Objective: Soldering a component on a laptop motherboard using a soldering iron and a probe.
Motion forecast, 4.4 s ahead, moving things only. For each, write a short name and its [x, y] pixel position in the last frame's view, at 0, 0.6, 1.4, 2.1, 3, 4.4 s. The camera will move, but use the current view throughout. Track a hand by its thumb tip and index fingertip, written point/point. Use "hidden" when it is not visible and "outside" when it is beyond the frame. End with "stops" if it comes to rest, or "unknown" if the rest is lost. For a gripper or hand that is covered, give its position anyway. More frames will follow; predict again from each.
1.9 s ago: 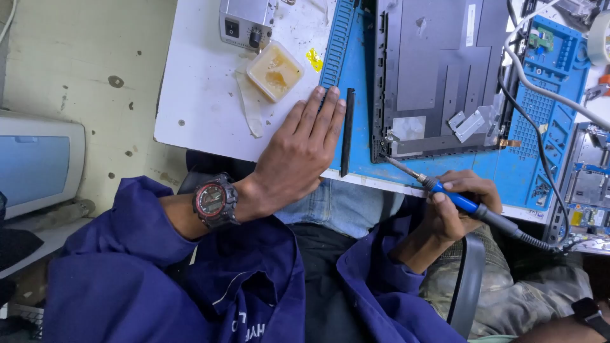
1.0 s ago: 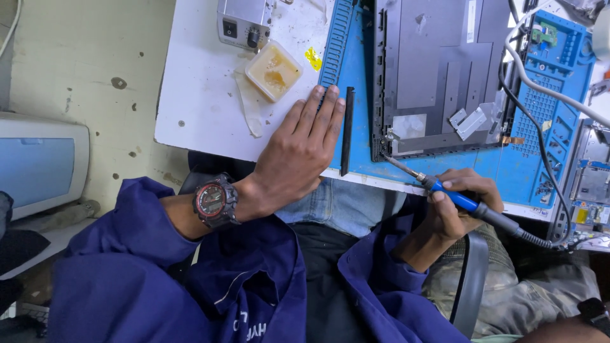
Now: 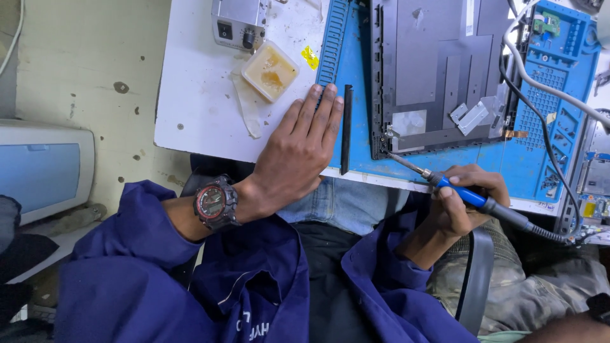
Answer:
left hand: [321, 162]/[342, 100] [320, 160]/[343, 101] [319, 149]/[345, 100] stops
right hand: [446, 184]/[459, 183] [448, 184]/[460, 184] [453, 187]/[461, 184] [450, 182]/[458, 180] [451, 182]/[458, 180] [461, 180]/[466, 179]

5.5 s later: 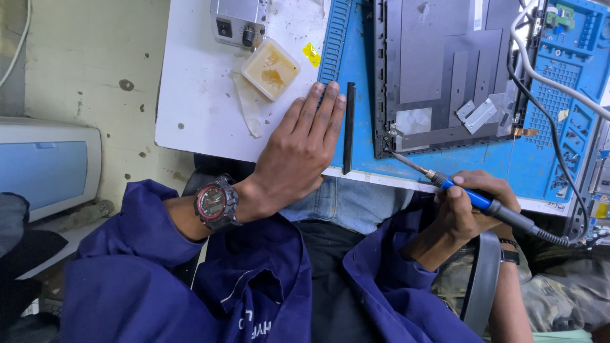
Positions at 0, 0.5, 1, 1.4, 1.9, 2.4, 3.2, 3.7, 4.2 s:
right hand: [456, 184]/[460, 181] [453, 186]/[459, 181] [455, 183]/[460, 179] [453, 187]/[459, 182] [448, 185]/[456, 182] [462, 179]/[461, 178] [463, 181]/[463, 180] [461, 181]/[462, 178] [470, 181]/[471, 179]

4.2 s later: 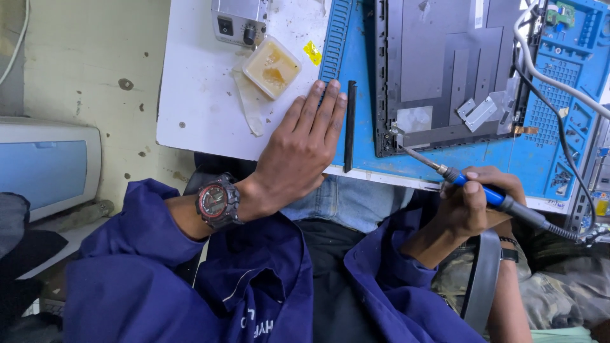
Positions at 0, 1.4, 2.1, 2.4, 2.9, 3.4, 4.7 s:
blue-handled soldering iron: [481, 190] [460, 197] stops
right hand: [471, 179]/[472, 177] [449, 186]/[447, 181] stops

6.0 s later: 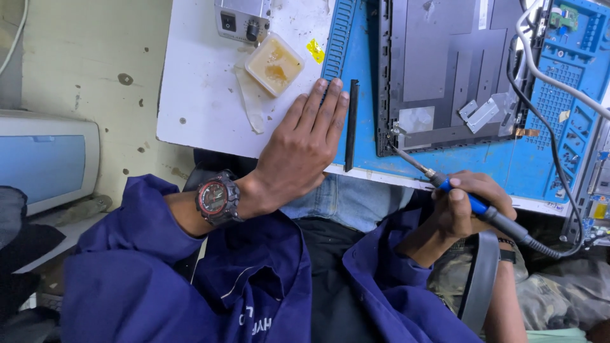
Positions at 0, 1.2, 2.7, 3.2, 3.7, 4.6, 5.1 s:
blue-handled soldering iron: [466, 197] [505, 182] [493, 184] [501, 194] [493, 196] [496, 197] [488, 195]
long black plastic strip: [352, 126] [391, 154] [375, 95] [395, 106] [396, 121] [392, 108] [390, 108]
left hand: [326, 151]/[347, 94] [388, 161]/[395, 152] [388, 107]/[385, 96] [407, 131]/[411, 115] [405, 139]/[410, 124] [411, 128]/[401, 115] [411, 127]/[401, 113]
right hand: [456, 187]/[454, 182] [499, 169]/[493, 166] [488, 171]/[488, 169] [501, 180]/[494, 179] [486, 181]/[483, 181] [493, 189]/[485, 176] [481, 186]/[476, 175]

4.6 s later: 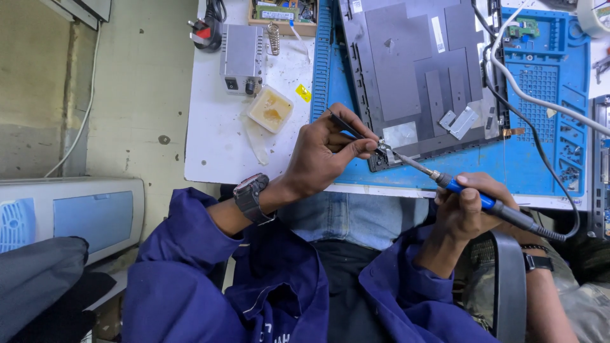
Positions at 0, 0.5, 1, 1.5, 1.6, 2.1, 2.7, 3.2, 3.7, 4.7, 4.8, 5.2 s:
blue-handled soldering iron: [473, 195] [467, 195] [472, 194] [476, 191] [480, 193] [468, 181] [462, 182] stops
long black plastic strip: [355, 131] [353, 131] [354, 133] [354, 134] [352, 130] [341, 118] [339, 119] [341, 121] stops
left hand: [375, 145]/[364, 135] [374, 143]/[363, 134] [375, 144]/[369, 141] [374, 144]/[365, 134] [369, 138]/[361, 128] [351, 120]/[349, 111] [349, 123]/[348, 113] [350, 124]/[349, 114] stops

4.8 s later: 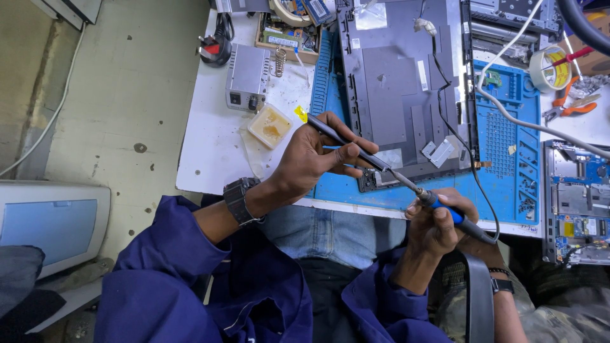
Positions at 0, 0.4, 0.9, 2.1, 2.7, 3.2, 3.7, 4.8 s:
blue-handled soldering iron: [444, 208] [444, 207] [444, 208] [444, 209] [445, 208] [447, 209] [450, 215] [421, 220]
long black plastic strip: [349, 143] [349, 143] [349, 144] [349, 144] [348, 144] [348, 145] [336, 133] [336, 139]
left hand: [357, 145]/[354, 137] [358, 146]/[355, 138] [357, 147]/[356, 139] [358, 149]/[357, 140] [358, 149]/[357, 139] [359, 149]/[358, 140] [349, 141]/[344, 131] [352, 148]/[345, 141]
right hand: [441, 209]/[443, 200] [441, 209]/[443, 200] [440, 210]/[442, 201] [440, 210]/[440, 202] [442, 210]/[442, 200] [443, 210]/[442, 201] [453, 219]/[447, 206] [407, 215]/[414, 211]

